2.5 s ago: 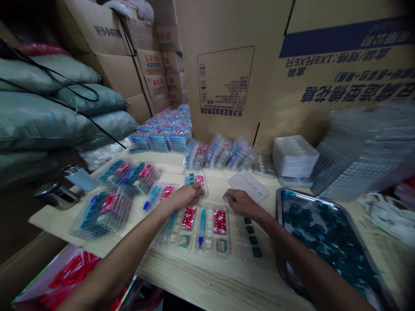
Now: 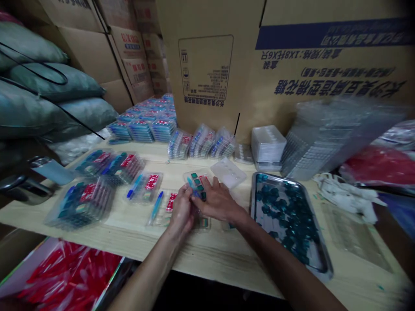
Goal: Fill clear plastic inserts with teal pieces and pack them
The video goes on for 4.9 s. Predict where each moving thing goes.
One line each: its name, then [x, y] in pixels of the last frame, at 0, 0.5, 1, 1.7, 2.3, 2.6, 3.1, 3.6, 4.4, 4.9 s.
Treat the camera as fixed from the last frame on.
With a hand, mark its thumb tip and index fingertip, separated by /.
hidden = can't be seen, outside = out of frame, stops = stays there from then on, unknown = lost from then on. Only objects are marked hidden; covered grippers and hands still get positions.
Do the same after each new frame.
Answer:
clear kit tray with blue pen and red beads: [198, 189] [206, 208] [195, 207] [198, 210] [197, 211] [198, 211] [198, 210] [198, 210] [197, 212] [196, 213]
clear insert with row of teal pieces: [200, 186] [211, 197] [228, 189] [222, 194] [239, 189] [239, 190] [241, 188] [255, 183] [247, 186] [237, 187]
left hand: [193, 186]/[195, 183] [198, 196]/[197, 189] [181, 195]/[179, 191] [198, 220]/[200, 225] [197, 210]/[192, 207] [195, 207]/[195, 202] [198, 211]/[199, 211] [201, 193]/[203, 196] [202, 209]/[208, 210] [200, 216]/[201, 216]
right hand: [193, 198]/[201, 179] [208, 204]/[207, 187] [234, 187]/[222, 188] [229, 192]/[217, 194] [248, 188]/[232, 187] [246, 190]/[232, 189] [249, 187]/[235, 187] [264, 183]/[247, 182] [257, 185]/[239, 184] [247, 186]/[233, 187]

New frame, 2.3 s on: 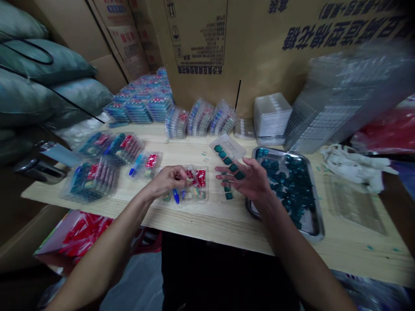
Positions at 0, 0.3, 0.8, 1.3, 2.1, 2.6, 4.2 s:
clear kit tray with blue pen and red beads: [191, 184] [191, 184] [191, 182] [193, 183] [190, 185] [190, 186] [174, 185]
clear insert with row of teal pieces: [231, 161] [231, 162] [234, 159] [248, 154] [239, 158] [228, 160] [175, 182]
left hand: [191, 184]/[187, 181] [189, 180]/[189, 177] [191, 184]/[193, 184] [196, 168]/[199, 171] [197, 183]/[203, 184] [195, 190]/[197, 190] [171, 186]/[174, 180]
right hand: [242, 160]/[226, 161] [240, 162]/[226, 163] [243, 159]/[229, 161] [258, 154]/[241, 155] [251, 157]/[233, 158] [240, 159]/[226, 161] [180, 196]/[185, 172]

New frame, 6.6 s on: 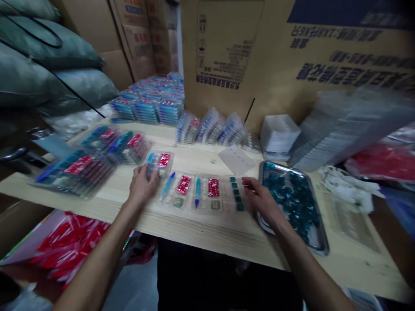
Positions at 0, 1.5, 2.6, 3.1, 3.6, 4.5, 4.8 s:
clear kit tray with blue pen and red beads: [208, 194] [209, 185] [221, 195] [218, 198] [218, 198] [228, 205] [231, 204]
clear insert with row of teal pieces: [240, 194] [237, 168] [217, 192] [216, 196] [226, 161] [227, 198] [228, 202]
left hand: [157, 172]/[149, 165] [215, 212]/[217, 197] [209, 204]/[211, 193] [200, 204]/[209, 191] [194, 191]/[195, 184] [224, 232]/[217, 202] [224, 226]/[216, 199]
right hand: [246, 189]/[241, 180] [249, 166]/[251, 165] [229, 187]/[220, 179] [233, 187]/[231, 185] [242, 164]/[236, 157] [241, 209]/[234, 206] [244, 220]/[235, 211]

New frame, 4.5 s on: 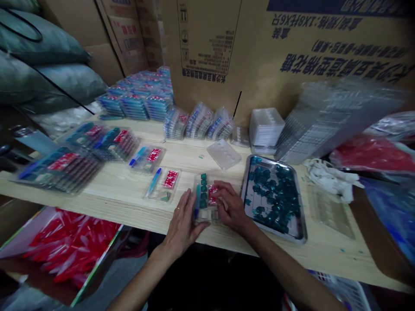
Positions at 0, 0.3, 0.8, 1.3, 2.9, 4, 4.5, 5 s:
clear kit tray with blue pen and red beads: [207, 199] [211, 197] [211, 195] [210, 195] [105, 180] stops
clear insert with row of teal pieces: [207, 192] [209, 196] [210, 193] [210, 194] [102, 178] stops
clear kit tray with blue pen and red beads: [163, 184] [163, 184] [163, 184] [163, 184] [162, 179] hidden [179, 181] [169, 184]
left hand: [205, 224]/[197, 196] [205, 219]/[196, 193] [207, 214]/[207, 197] [198, 201]/[197, 189] [168, 195]/[168, 186] unknown
right hand: [219, 202]/[212, 199] [223, 212]/[213, 204] [223, 201]/[217, 184] [222, 200]/[220, 183] [232, 182]/[228, 180] unknown

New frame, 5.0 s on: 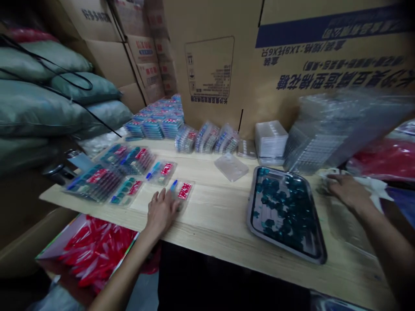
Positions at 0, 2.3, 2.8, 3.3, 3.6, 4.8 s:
clear kit tray with blue pen and red beads: [179, 194] [189, 171] stops
empty clear plastic insert: hidden [220, 185] [225, 184] [216, 188] [197, 203] [202, 202]
left hand: [178, 201]/[176, 193] [214, 183]/[216, 189] [225, 185]/[226, 190] [222, 187]/[223, 191] [187, 202]/[185, 202] [204, 197]/[205, 201]

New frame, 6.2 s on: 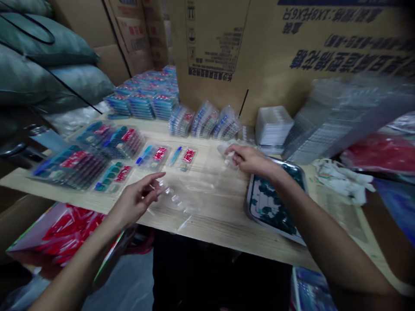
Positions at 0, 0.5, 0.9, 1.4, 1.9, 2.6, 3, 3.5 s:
empty clear plastic insert: [172, 204] [179, 187] stops
small teal square piece: hidden hidden hidden [261, 188] [215, 179] [216, 182] [220, 181] [222, 184]
left hand: [161, 191]/[165, 175] [204, 216]/[208, 200] [245, 202]/[251, 199] [260, 192]/[262, 188] [219, 178]/[215, 175] [217, 182]/[218, 179] [223, 181]/[222, 178] [224, 184]/[224, 181]
right hand: [233, 163]/[223, 158] [293, 187]/[286, 177] [288, 208]/[285, 192] [284, 206]/[280, 190] [268, 190]/[265, 184] [268, 189]/[265, 185] [252, 193]/[245, 178] [234, 199]/[221, 187]

